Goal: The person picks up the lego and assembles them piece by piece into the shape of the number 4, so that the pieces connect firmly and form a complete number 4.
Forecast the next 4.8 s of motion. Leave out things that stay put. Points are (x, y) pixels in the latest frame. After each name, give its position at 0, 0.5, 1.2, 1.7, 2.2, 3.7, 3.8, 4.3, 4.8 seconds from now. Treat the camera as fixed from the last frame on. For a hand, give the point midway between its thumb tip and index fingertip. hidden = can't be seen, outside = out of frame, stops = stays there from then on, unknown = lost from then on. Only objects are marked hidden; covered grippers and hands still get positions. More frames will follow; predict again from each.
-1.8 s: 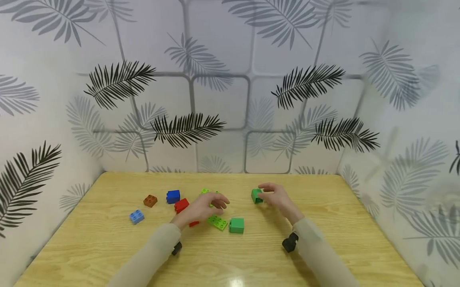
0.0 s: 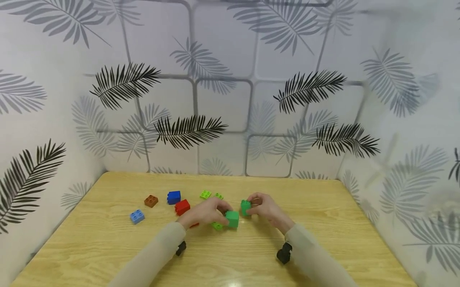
green square lego brick: (246, 208) (242, 212) (241, 213) (241, 213) (239, 216) stops
green square lego brick: (232, 218) (229, 206) (233, 205) (235, 203) (238, 204) stops
left hand: (233, 212) (230, 200) (236, 200) (237, 198) (240, 199) (241, 200) (239, 200) (230, 205) (224, 213)
right hand: (247, 201) (241, 206) (241, 205) (242, 205) (239, 206) (240, 200) (241, 199) (238, 197) (237, 198)

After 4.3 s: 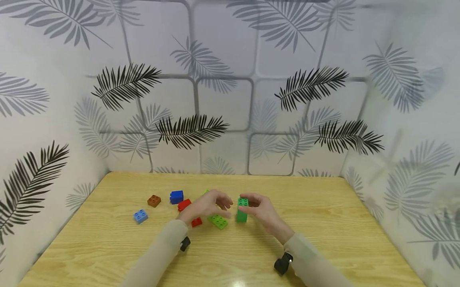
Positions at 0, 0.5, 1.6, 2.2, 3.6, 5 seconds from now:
long lime green lego plate: (218, 222) (220, 221) (221, 212) (226, 199) (234, 199) (235, 200)
left hand: (233, 204) (226, 212) (225, 208) (233, 195) (240, 195) (243, 197)

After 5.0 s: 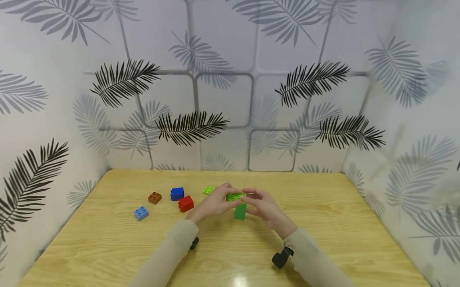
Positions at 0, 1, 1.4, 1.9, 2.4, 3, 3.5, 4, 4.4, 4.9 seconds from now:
left hand: (243, 193) (232, 187) (223, 183) (220, 187) (222, 192) (219, 196) (220, 192) (221, 188) (226, 187) (234, 190)

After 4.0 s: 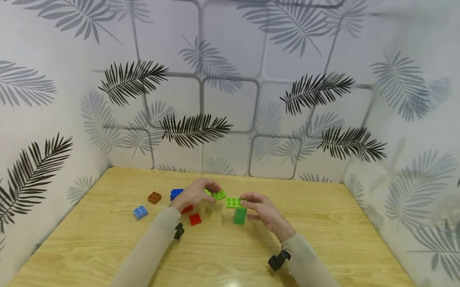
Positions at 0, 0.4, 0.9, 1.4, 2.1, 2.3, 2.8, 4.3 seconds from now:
long lime green lego plate: (219, 195) (225, 195) (229, 198) (226, 198) stops
left hand: (222, 191) (227, 190) (235, 194) (237, 194) (238, 193) (237, 193) (237, 194) (214, 195)

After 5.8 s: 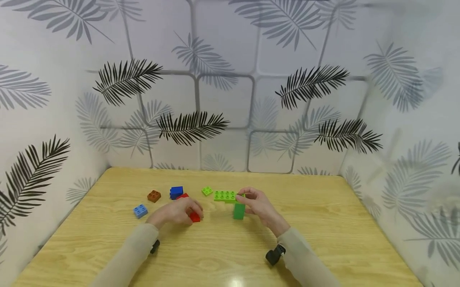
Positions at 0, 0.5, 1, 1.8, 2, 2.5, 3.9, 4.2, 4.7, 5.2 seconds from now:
small red lego plate: (195, 217) (196, 216) (199, 209) (214, 200) (216, 202) stops
left hand: (200, 214) (202, 214) (208, 205) (221, 193) (224, 194) (226, 193) (224, 186) (217, 181) (214, 182) (212, 185)

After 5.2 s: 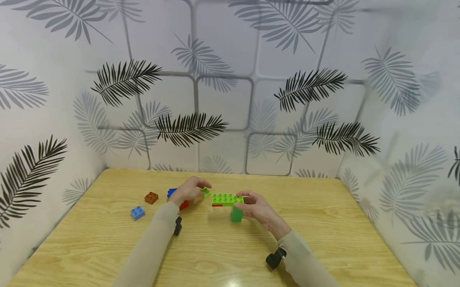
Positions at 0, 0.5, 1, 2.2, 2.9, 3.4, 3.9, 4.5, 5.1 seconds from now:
small lime green lego plate: (206, 192) (205, 196) (205, 193) (217, 184) (232, 191) (237, 194) stops
left hand: (210, 187) (209, 193) (211, 189) (224, 180) (234, 187) (239, 191) (241, 195) stops

